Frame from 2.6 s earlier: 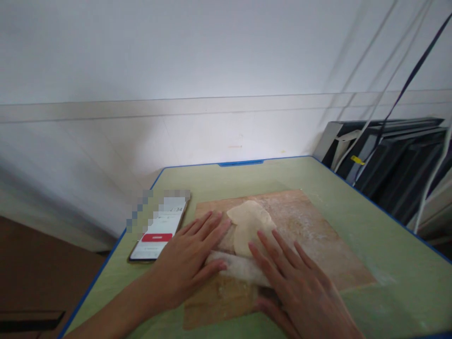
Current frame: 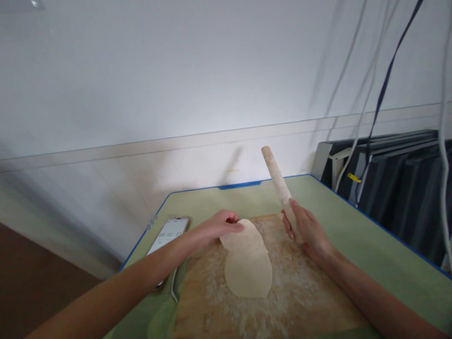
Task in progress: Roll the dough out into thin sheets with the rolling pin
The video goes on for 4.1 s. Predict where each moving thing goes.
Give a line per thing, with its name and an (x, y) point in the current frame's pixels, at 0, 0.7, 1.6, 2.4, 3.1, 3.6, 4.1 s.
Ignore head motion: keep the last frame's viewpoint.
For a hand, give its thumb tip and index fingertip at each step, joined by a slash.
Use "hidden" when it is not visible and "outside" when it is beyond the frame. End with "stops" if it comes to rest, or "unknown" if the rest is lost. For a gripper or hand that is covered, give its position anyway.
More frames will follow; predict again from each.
wooden rolling pin: (283, 194) (287, 194) (284, 196) (246, 250) (247, 263) (252, 285) (247, 254)
flattened dough sheet: (247, 260) (248, 224) (251, 255) (242, 256) stops
left hand: (244, 226)/(239, 231) (251, 243)/(258, 244) (260, 298)/(258, 243) (226, 261)/(224, 229) (233, 324)/(231, 258) outside/(239, 276) (228, 244)/(226, 225)
right hand: (290, 198)/(284, 216) (292, 198)/(286, 215) (289, 200)/(283, 216) (267, 256)/(276, 253) (276, 276)/(267, 238) (290, 308)/(277, 256) (257, 230)/(253, 217)

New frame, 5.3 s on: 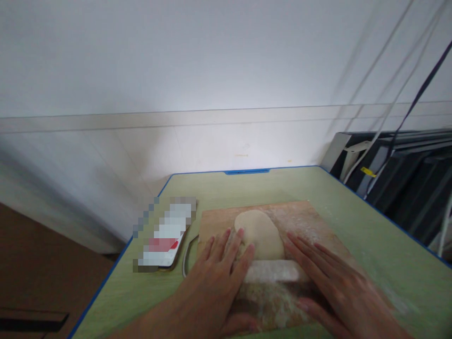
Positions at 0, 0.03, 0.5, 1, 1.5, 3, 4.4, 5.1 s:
wooden rolling pin: (267, 271) (267, 272) (269, 283) (260, 249) (266, 275) (259, 264) (264, 260) (263, 258)
left hand: (255, 330)/(256, 249) (255, 333)/(256, 251) (240, 327)/(256, 269) (249, 260)/(241, 221) outside/(261, 256) (260, 287)/(248, 230) (253, 249)/(253, 229) (248, 241)/(245, 235)
right hand: (300, 294)/(290, 248) (300, 295)/(290, 248) (303, 319)/(300, 261) (274, 230)/(266, 210) (295, 287)/(285, 241) (281, 252)/(271, 225) (279, 243)/(268, 217) (278, 240)/(269, 215)

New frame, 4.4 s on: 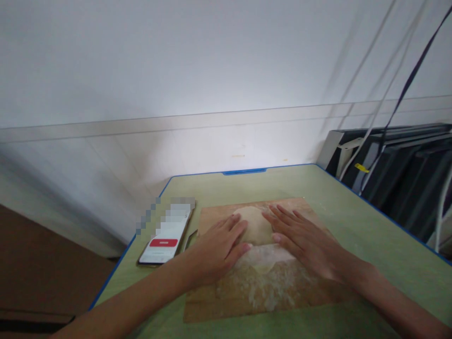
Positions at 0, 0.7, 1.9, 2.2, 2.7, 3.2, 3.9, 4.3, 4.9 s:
wooden rolling pin: (258, 255) (257, 252) (253, 241) (254, 245) (254, 241) (252, 257) (250, 258) (250, 253) (249, 266)
left hand: (248, 245)/(248, 226) (242, 237)/(241, 232) (236, 207)/(233, 215) (237, 213)/(236, 210) (236, 202)/(232, 206) (240, 236)/(240, 216) (238, 232)/(236, 211) (238, 221)/(236, 208) (235, 237)/(233, 216)
right hand: (273, 238)/(263, 214) (271, 236)/(264, 212) (269, 218)/(261, 206) (271, 223)/(261, 208) (271, 226)/(260, 217) (275, 253)/(266, 223) (271, 265)/(263, 232) (269, 258)/(263, 225) (267, 283)/(259, 240)

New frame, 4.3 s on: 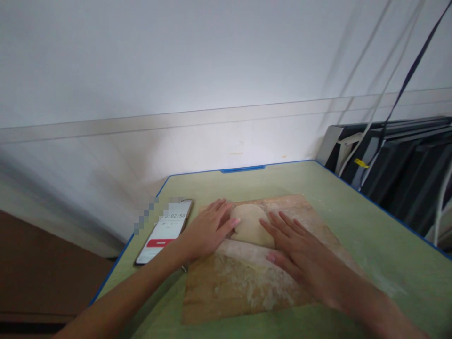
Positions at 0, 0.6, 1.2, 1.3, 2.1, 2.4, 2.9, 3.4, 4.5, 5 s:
wooden rolling pin: (249, 252) (248, 265) (249, 248) (248, 254) (252, 249) (247, 267) (251, 239) (251, 254) (252, 242) (251, 255)
left hand: (237, 219)/(234, 207) (233, 236)/(232, 215) (240, 202)/(235, 198) (238, 211)/(234, 205) (238, 204)/(235, 200) (233, 241)/(232, 218) (233, 211)/(229, 202) (242, 250)/(238, 221) (237, 221)/(231, 203) (239, 244)/(236, 217)
right hand: (268, 257)/(261, 224) (266, 282)/(258, 239) (270, 254)/(263, 224) (268, 268)/(261, 232) (271, 252)/(264, 223) (263, 295)/(253, 248) (266, 222)/(260, 202) (275, 253)/(264, 225) (263, 226)/(258, 205) (270, 254)/(261, 222)

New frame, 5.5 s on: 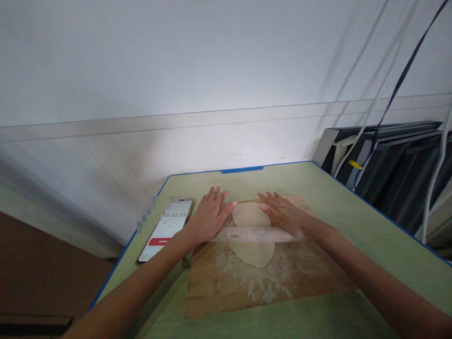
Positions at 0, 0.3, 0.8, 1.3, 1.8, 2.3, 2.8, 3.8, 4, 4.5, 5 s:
wooden rolling pin: (251, 234) (253, 252) (253, 240) (253, 244) (253, 245) (252, 244) (252, 244) (251, 261) (254, 250) (254, 251) (251, 259)
left hand: (233, 204)/(226, 194) (240, 246)/(237, 219) (233, 210)/(230, 203) (234, 221)/(230, 208) (234, 221)/(231, 207) (231, 219)/(224, 202) (231, 222)/(226, 206) (236, 253)/(234, 221) (237, 237)/(232, 213) (240, 239)/(234, 214) (240, 256)/(236, 223)
right hand: (264, 213)/(254, 204) (267, 247)/(261, 215) (267, 221)/(255, 205) (266, 224)/(258, 204) (267, 230)/(260, 207) (266, 229)/(260, 205) (265, 231)/(261, 206) (271, 263)/(260, 227) (269, 241)/(260, 211) (271, 244)/(262, 214) (271, 259)/(261, 223)

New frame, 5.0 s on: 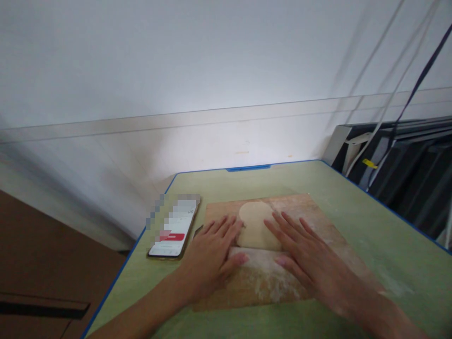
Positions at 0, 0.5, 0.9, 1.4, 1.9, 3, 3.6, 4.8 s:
wooden rolling pin: (257, 257) (259, 264) (259, 259) (260, 275) (270, 245) (269, 242) (277, 252) (267, 245)
left hand: (246, 253)/(242, 221) (249, 265)/(244, 227) (246, 250)/(242, 218) (228, 278)/(238, 254) (250, 264)/(244, 242) (267, 276)/(259, 230) (280, 312)/(266, 245) (261, 268)/(249, 228)
right hand: (278, 257)/(267, 222) (277, 268)/(266, 230) (276, 255)/(268, 219) (285, 287)/(281, 261) (307, 244)/(297, 227) (283, 213)/(274, 200) (298, 228)/(285, 209) (272, 214)/(265, 201)

